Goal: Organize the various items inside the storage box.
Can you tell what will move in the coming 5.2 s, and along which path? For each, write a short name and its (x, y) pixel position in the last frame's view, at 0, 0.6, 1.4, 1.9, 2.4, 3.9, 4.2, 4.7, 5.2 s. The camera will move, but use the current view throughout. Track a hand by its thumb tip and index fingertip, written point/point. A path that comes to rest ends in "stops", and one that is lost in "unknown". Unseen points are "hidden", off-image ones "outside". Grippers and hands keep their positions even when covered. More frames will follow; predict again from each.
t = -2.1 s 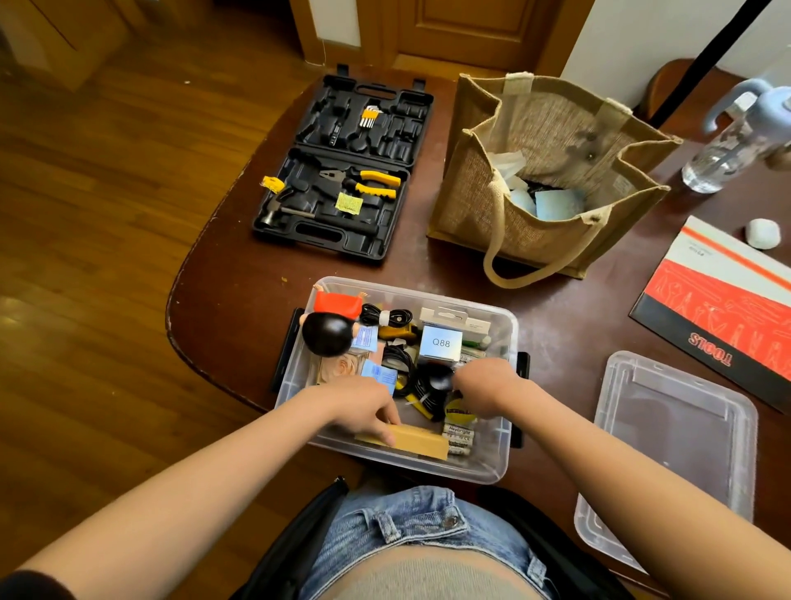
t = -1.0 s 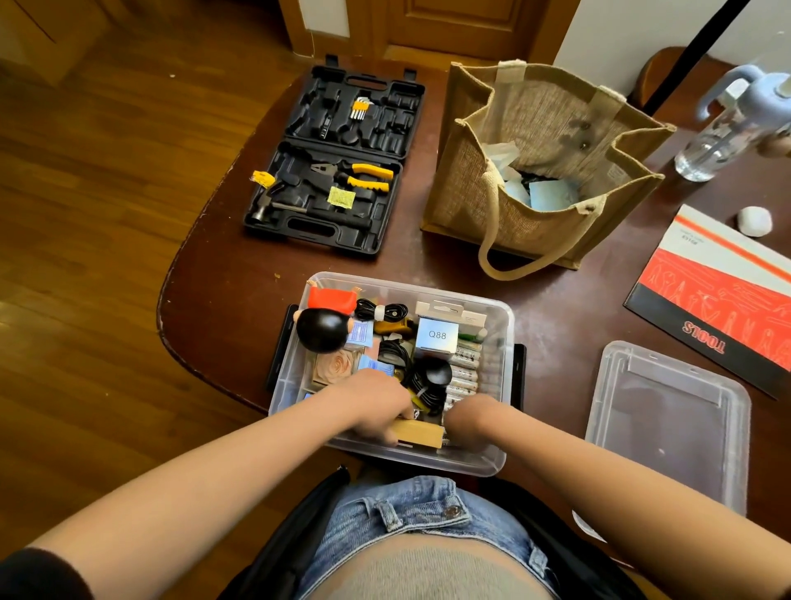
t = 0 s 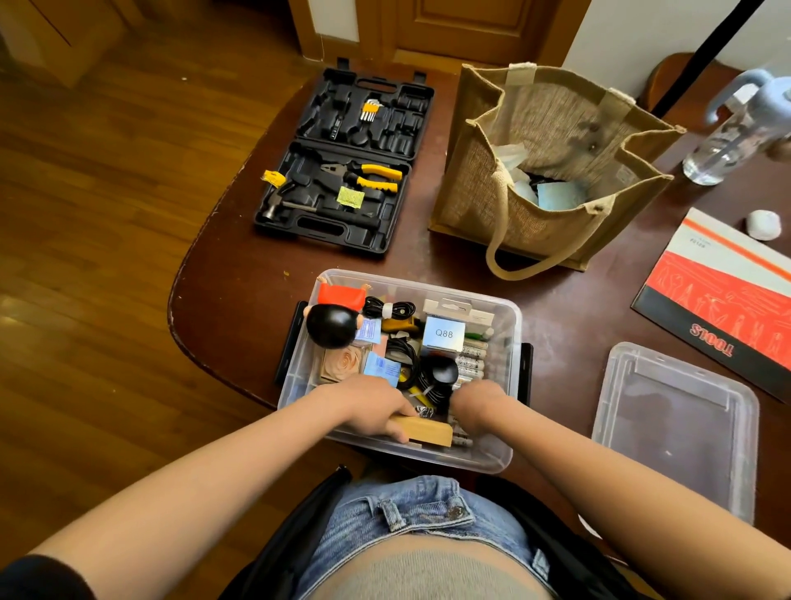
cartoon boy figurine: (335, 317) (335, 317) (335, 317) (335, 317) (337, 317) (418, 378) stops
left hand: (412, 434)/(423, 414) (412, 435)/(424, 415) (402, 429)/(415, 414) (335, 360)/(339, 370) (342, 350)/(340, 300) (383, 346)/(398, 332) (353, 344)/(373, 317) (341, 323)/(358, 320) (366, 340)/(368, 319)
right hand: (473, 411)/(467, 410) (468, 393)/(461, 390) (460, 388)/(464, 397) (401, 409)/(401, 409) (396, 344)/(395, 350) (410, 330)/(452, 351) (423, 332)/(453, 347) (452, 323)/(469, 337) (439, 332)/(440, 346)

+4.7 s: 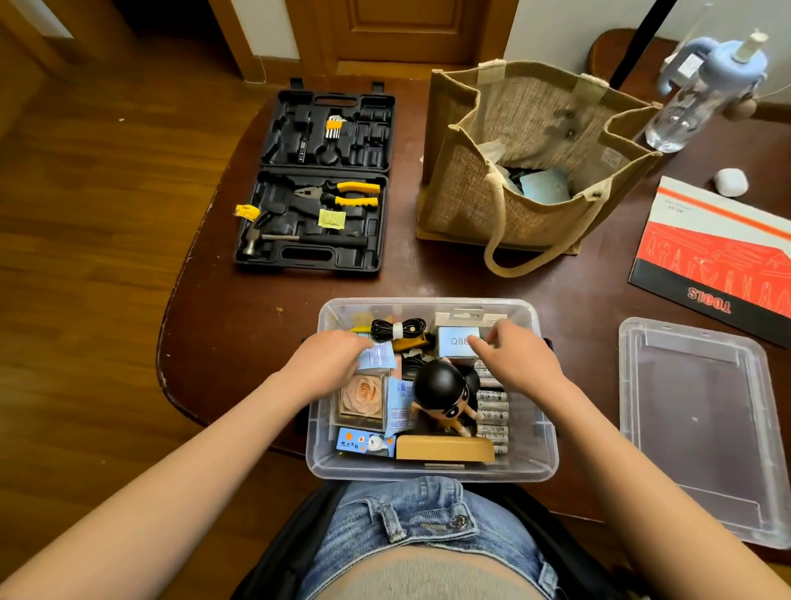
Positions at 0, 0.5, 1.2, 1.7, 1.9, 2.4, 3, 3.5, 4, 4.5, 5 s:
light blue wipe packet: (374, 356) (378, 358) (369, 328) (398, 407) (407, 404) (408, 396) (408, 396) (408, 396) (414, 395) (375, 383) hidden
light blue wipe packet: (399, 406) (399, 406) (399, 406) (399, 406) (399, 406) (399, 406) (399, 406) (399, 406) (399, 406) (357, 400) hidden
clear box with a rose: (362, 397) (362, 397) (362, 397) (362, 397) (362, 397) (363, 390) (367, 394) (364, 400) (373, 395) (350, 328) (291, 344)
panda picture cube: (366, 443) (366, 443) (366, 443) (366, 443) (366, 443) (366, 443) (366, 443) (366, 443) (366, 443) (358, 443) (353, 399)
black cable bundle with white tie: (398, 329) (398, 329) (398, 329) (398, 329) (398, 329) (375, 344) (402, 360) (412, 366) (420, 345) stops
left hand: (354, 354)/(369, 346) (382, 367)/(378, 343) (345, 318)/(350, 314) (386, 397)/(386, 395) (395, 399)/(396, 389) (354, 396)/(355, 360) (356, 402)/(350, 371) (354, 394)/(360, 368) (370, 416)/(398, 352) (365, 334)/(329, 276) (291, 340)/(294, 324)
right hand: (469, 333)/(488, 344) (459, 345)/(463, 360) (434, 348)/(428, 350) (432, 386)/(437, 378) (430, 366)/(430, 366) (378, 348)/(377, 338) (408, 361)/(408, 356) (404, 380)/(411, 379) (409, 389)/(411, 400) (366, 433)/(363, 414) (367, 417)/(378, 408)

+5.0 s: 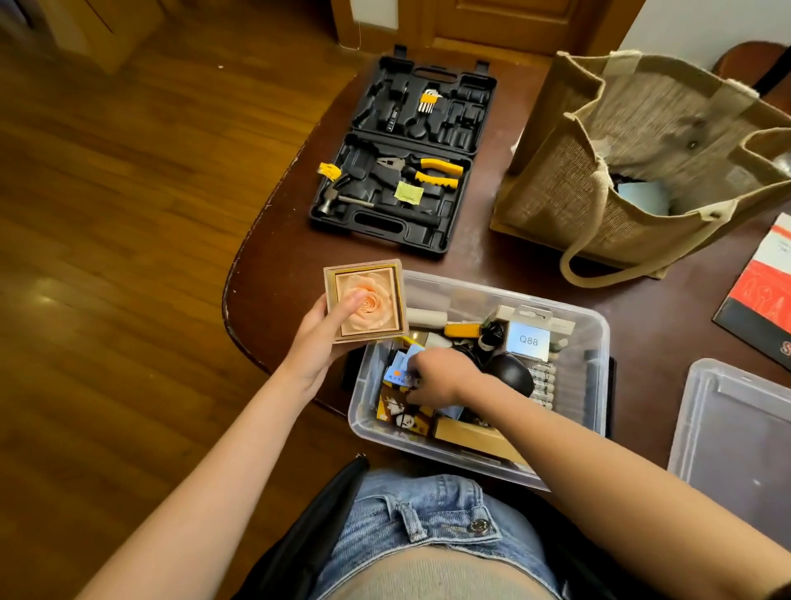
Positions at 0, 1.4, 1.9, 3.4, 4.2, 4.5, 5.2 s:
light blue wipe packet: hidden (443, 401) (437, 391) (475, 345) (476, 344) (468, 334) (486, 338)
light blue wipe packet: hidden (410, 400) (426, 407) (445, 333) hidden hidden (453, 325)
clear box with a rose: (367, 301) (341, 325) (365, 335) (429, 398) (440, 371) (433, 377) (418, 403)
panda picture cube: (403, 370) (455, 308) stops
coiled black cable: hidden hidden (421, 393) (457, 315) stops
left hand: (363, 298)/(364, 286) (340, 322)/(347, 311) (368, 323)/(353, 295) (433, 384)/(443, 352) (429, 370)/(441, 327) (432, 373)/(445, 340) (422, 414)/(436, 398)
right hand: (410, 391)/(422, 385) (420, 405)/(393, 366) (457, 364)/(434, 366) (485, 318)/(477, 312) (472, 318)/(476, 304) (473, 319)/(472, 311) (476, 318)/(476, 311)

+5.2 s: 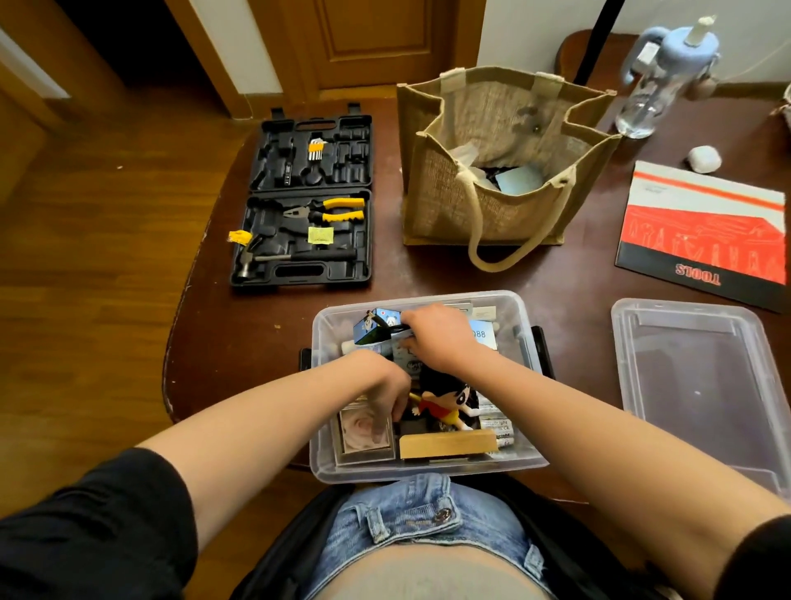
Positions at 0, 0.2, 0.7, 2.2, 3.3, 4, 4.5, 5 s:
light blue wipe packet: (405, 346) (406, 352) (429, 347) stops
light blue wipe packet: (381, 344) (376, 349) (356, 372) stops
clear box with a rose: (365, 429) (362, 429) (368, 427) (361, 429) (371, 435) (378, 453) (372, 448) (372, 448)
coiled black cable: (389, 332) (387, 333) (366, 357) stops
left hand: (384, 438)/(397, 418) (393, 443)/(393, 415) (375, 439)/(393, 382) (370, 434)/(384, 373) (377, 435)/(384, 393) (358, 433)/(377, 420) (320, 384)/(300, 373) (321, 378)/(313, 390)
right hand: (407, 330)/(406, 323) (410, 330)/(409, 324) (409, 382)/(406, 386) (414, 392)/(403, 385) (399, 384)/(383, 389) (374, 386)/(373, 389) (353, 407)/(365, 393) (353, 408)/(363, 406)

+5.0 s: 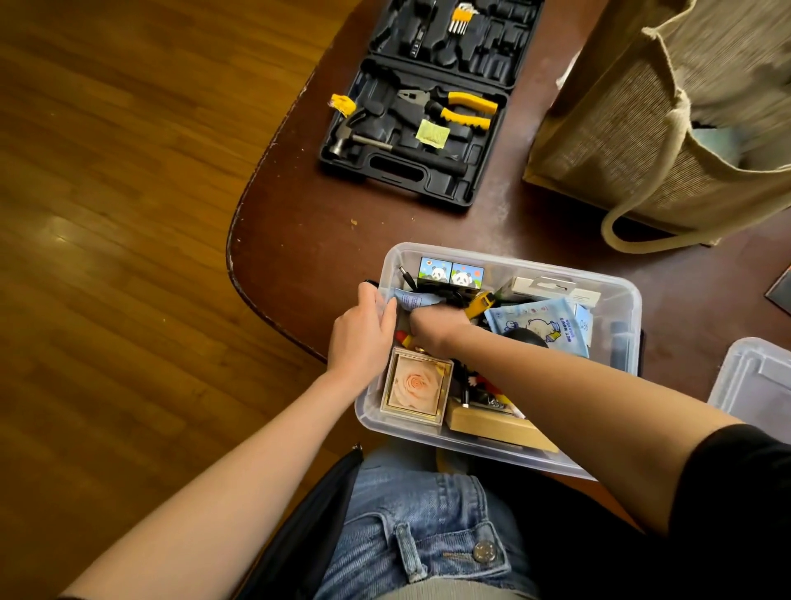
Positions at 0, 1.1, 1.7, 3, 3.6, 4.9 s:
cartoon boy figurine: (509, 361) (509, 361) (509, 361) (509, 361) (507, 379) (528, 418)
panda picture cube: (450, 276) (450, 276) (450, 276) (450, 276) (450, 276) (446, 300)
yellow glue tube with red cap: (407, 339) (408, 323) (527, 304) (547, 420) stops
left hand: (393, 298)/(381, 307) (392, 298)/(379, 308) (427, 385)/(438, 350) (443, 340)/(427, 333) (427, 345)/(439, 323) (416, 298)/(412, 266)
right hand: (407, 336)/(416, 338) (404, 328)/(408, 319) (528, 277)/(540, 305) (542, 377)/(575, 388) (483, 383)/(478, 329) (466, 327)/(483, 272)

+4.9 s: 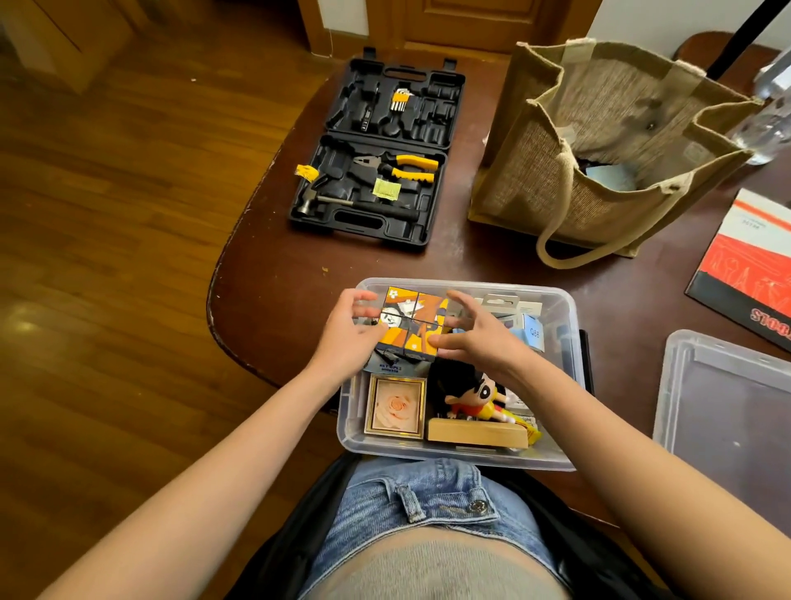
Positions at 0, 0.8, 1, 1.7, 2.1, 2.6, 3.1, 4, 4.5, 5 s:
cartoon boy figurine: (471, 392) (471, 392) (471, 392) (470, 382) (465, 368) (469, 363) (481, 366) (516, 344) (506, 356) (529, 390)
light blue wipe packet: (391, 362) (391, 362) (391, 362) (407, 355) (415, 343) (425, 330) (410, 305) (428, 354) (435, 380) (433, 384)
panda picture cube: (410, 323) (394, 412) (393, 412) (392, 404) stops
coiled black cable: (388, 356) (388, 356) (388, 356) (413, 345) (421, 337) (429, 326) (417, 280) (416, 337) (424, 389) (405, 402)
left hand: (383, 323)/(377, 296) (400, 378)/(415, 372) (392, 375)/(409, 377) (409, 345)/(392, 345) (432, 370)/(398, 341) (417, 356)/(406, 342) (402, 304)/(393, 292) (394, 369)/(395, 351) (410, 413)/(396, 404) (402, 402)/(410, 393)
right hand: (430, 344)/(440, 296) (427, 396)/(441, 419) (435, 395)/(435, 408) (457, 355)/(465, 345) (440, 393)/(446, 352) (444, 395)/(447, 352) (463, 394)/(463, 351) (514, 314)/(518, 314) (501, 351)/(510, 325) (461, 348)/(487, 360)

